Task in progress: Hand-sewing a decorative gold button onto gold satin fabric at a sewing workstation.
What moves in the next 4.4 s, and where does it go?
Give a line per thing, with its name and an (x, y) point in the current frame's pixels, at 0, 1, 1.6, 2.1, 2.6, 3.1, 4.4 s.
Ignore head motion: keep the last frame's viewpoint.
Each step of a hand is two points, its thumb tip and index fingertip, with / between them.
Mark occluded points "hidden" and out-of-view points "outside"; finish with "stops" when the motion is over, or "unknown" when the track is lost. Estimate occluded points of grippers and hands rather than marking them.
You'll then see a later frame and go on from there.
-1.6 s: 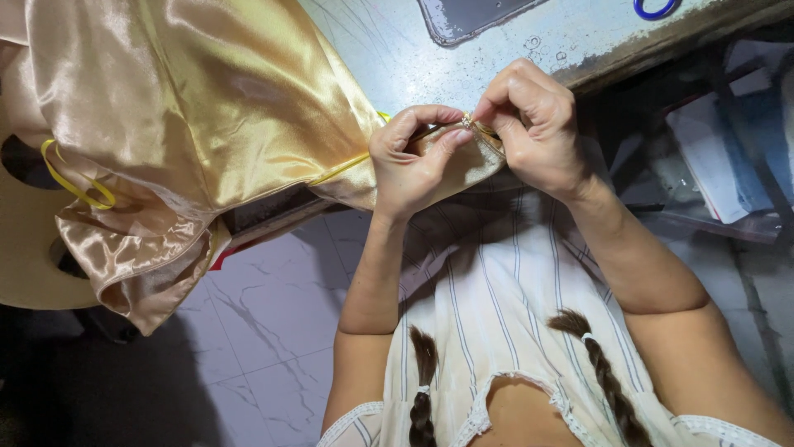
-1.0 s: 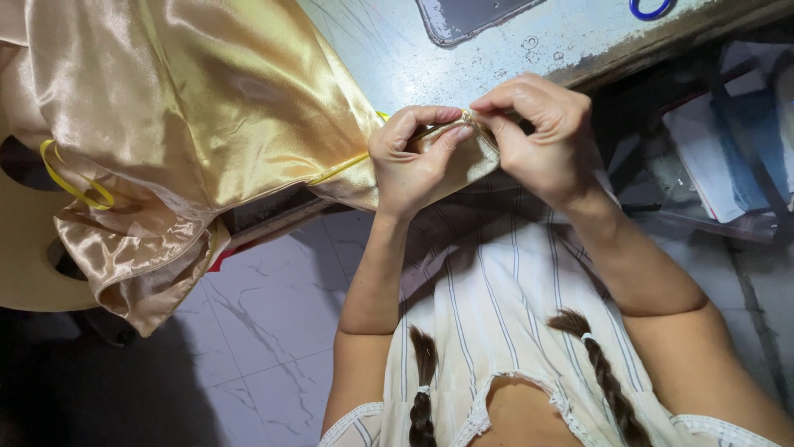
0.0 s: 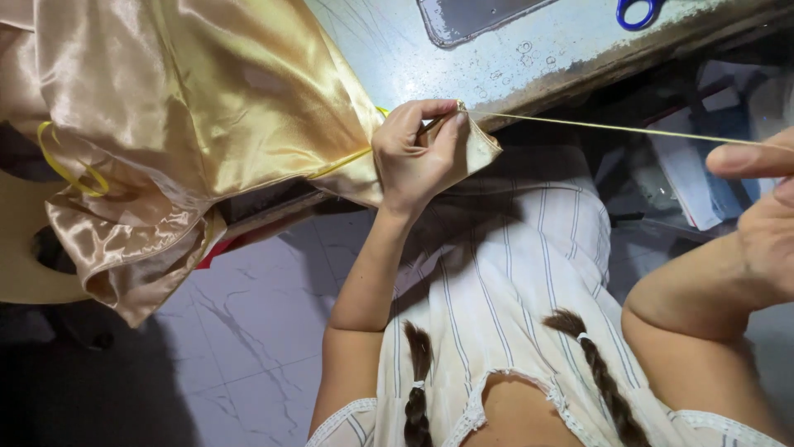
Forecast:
gold satin garment: (208, 122) (256, 113) (241, 137) (248, 134) (258, 131) stops
sewing needle with yellow thread: (757, 144) (532, 129) (480, 147) (464, 159) (459, 160) (458, 159) hidden
small decorative gold button: (460, 107) hidden (440, 160) (446, 163) (448, 161) (449, 161) hidden
left hand: (456, 116)/(451, 112) (473, 137)/(448, 132) (447, 167)/(437, 148) (448, 168)/(440, 157) (449, 167)/(440, 157) (450, 168)/(442, 155) (444, 163)/(439, 158)
right hand: (756, 160)/(714, 140) (537, 141)/(535, 144) (486, 147)/(493, 153) (475, 146)/(473, 151) (479, 148)/(468, 154) (475, 142)/(467, 155) (463, 150)/(442, 160)

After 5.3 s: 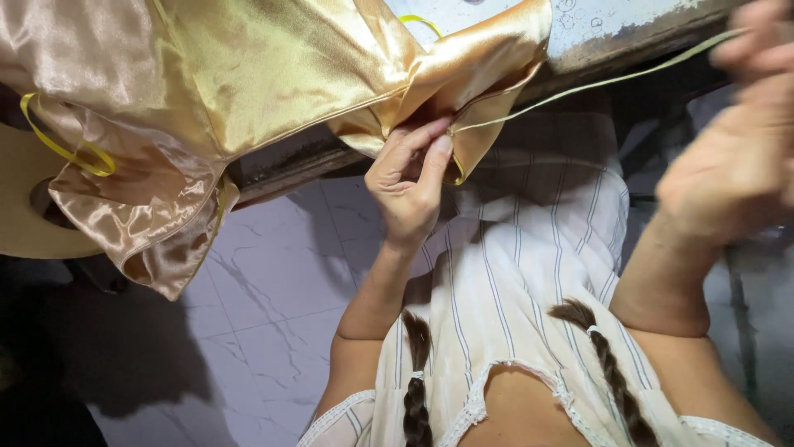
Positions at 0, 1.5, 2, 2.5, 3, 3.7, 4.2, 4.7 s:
gold satin garment: (226, 96) (239, 95) (243, 97) (239, 97) (236, 96) stops
sewing needle with yellow thread: hidden (475, 142) (476, 143) (476, 143) (477, 141) (648, 89) (552, 113) (481, 132)
small decorative gold button: (450, 130) (458, 142) (456, 145) (456, 144) (463, 145) (460, 140) (458, 136) (452, 125)
left hand: (447, 140)/(445, 123) (456, 144)/(448, 138) (457, 150)/(450, 145) (457, 151)/(450, 145) (461, 152)/(453, 148) (449, 146)/(447, 145) (456, 141)/(450, 127) (448, 133)/(443, 117)

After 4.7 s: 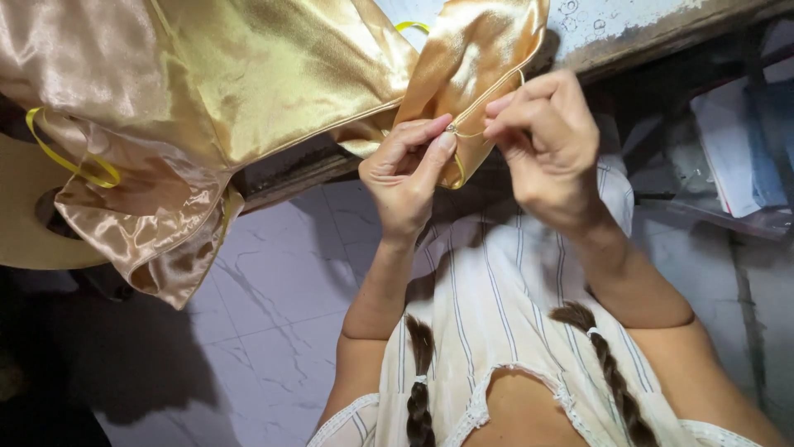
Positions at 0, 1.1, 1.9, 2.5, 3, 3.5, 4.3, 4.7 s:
sewing needle with yellow thread: (481, 134) (468, 136) (470, 137) (472, 135) (582, 95) (771, 25) (479, 133) (476, 133)
small decorative gold button: (452, 128) (458, 136) (459, 136) (464, 133) (466, 128) (468, 124) (465, 129) (463, 128)
left hand: (449, 136)/(443, 120) (453, 143)/(448, 127) (456, 144)/(451, 129) (462, 141)/(457, 124) (458, 154)/(464, 142) (463, 130)/(463, 117) (460, 135)/(458, 120) (459, 135)/(456, 120)
right hand: (493, 120)/(491, 130) (484, 118)/(477, 136) (465, 122)/(482, 134) (492, 113)/(491, 134) (461, 146)/(446, 142) (760, 68)/(724, 72) (498, 128)/(489, 130) (498, 129)/(487, 130)

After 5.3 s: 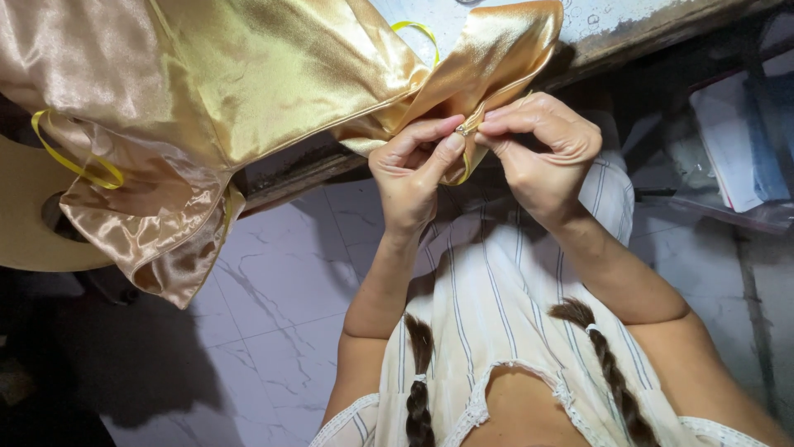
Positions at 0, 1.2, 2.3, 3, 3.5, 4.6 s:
sewing needle with yellow thread: (474, 133) (755, 63) (472, 131) (471, 132) (477, 133) (725, 35)
right hand: (467, 125)/(482, 130) outside/(769, 78) (494, 127)/(484, 129) (484, 119)/(483, 134) (471, 118)/(485, 127) (770, 69)/(734, 69)

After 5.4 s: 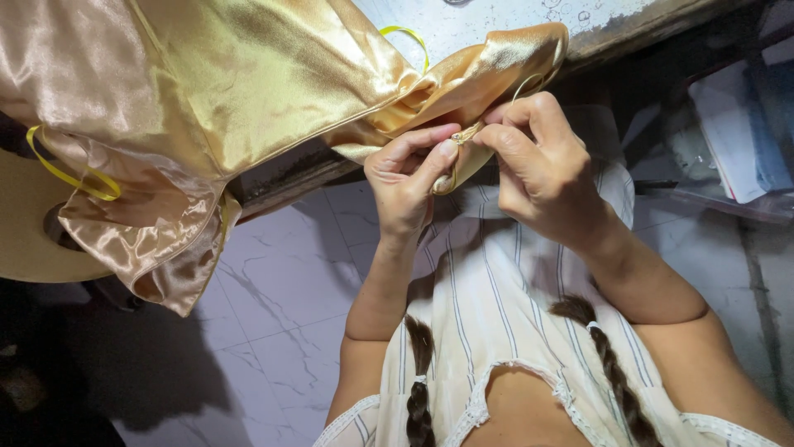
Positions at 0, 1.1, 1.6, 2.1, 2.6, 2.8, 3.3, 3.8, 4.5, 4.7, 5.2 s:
sewing needle with yellow thread: (469, 139) (473, 137) (470, 138) (469, 141) (490, 139) (484, 136) (559, 97) (677, 34) (475, 129) stops
small decorative gold button: (457, 138) (462, 139) (461, 140) (463, 139) (475, 139) (474, 134) (468, 127) (462, 119) (463, 125) stops
left hand: (452, 144)/(449, 129) (456, 146)/(453, 129) (456, 147)/(453, 128) (459, 146)/(455, 126) (474, 142)/(467, 124) (475, 135)/(469, 120) (465, 144)/(470, 147) (455, 126)/(454, 111) (457, 132)/(458, 116) stops
right hand: (504, 130)/(481, 131) (502, 121)/(483, 136) (494, 116)/(480, 136) (488, 123)/(478, 139) (508, 118)/(498, 155) (502, 115)/(494, 140) (475, 133)/(455, 133) (734, 55)/(721, 68) (505, 120)/(483, 124) stops

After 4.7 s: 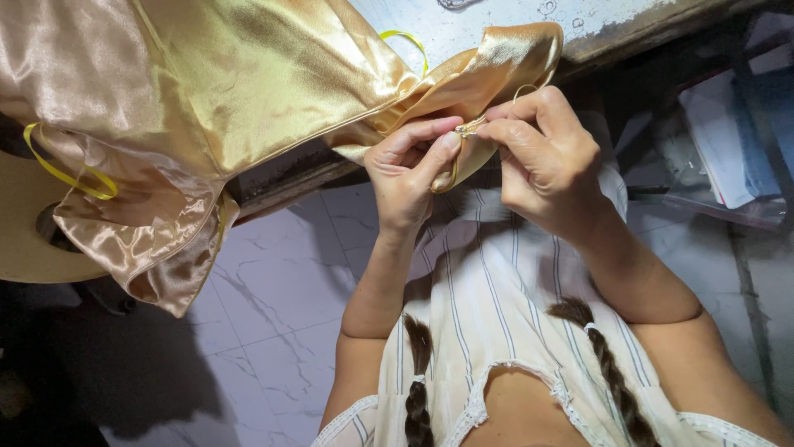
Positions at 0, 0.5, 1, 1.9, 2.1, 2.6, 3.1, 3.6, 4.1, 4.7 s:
sewing needle with yellow thread: (471, 133) (473, 133) (476, 135) (486, 140) (482, 140) (456, 135) (513, 100) (609, 41) (480, 137) (480, 135)
left hand: (454, 136)/(451, 120) (456, 138)/(455, 123) (459, 142)/(459, 125) (463, 138)/(459, 122) (464, 138)/(460, 121) (466, 131)/(461, 115) (454, 134)/(453, 139) (464, 134)/(463, 118) stops
right hand: (501, 125)/(480, 128) (500, 119)/(481, 130) (494, 113)/(485, 133) (493, 127)/(500, 135) (492, 128)/(497, 137) (459, 128)/(461, 137) (420, 112)/(402, 123) (659, 25)/(652, 51) (508, 126)/(489, 133) (517, 125)/(488, 130)

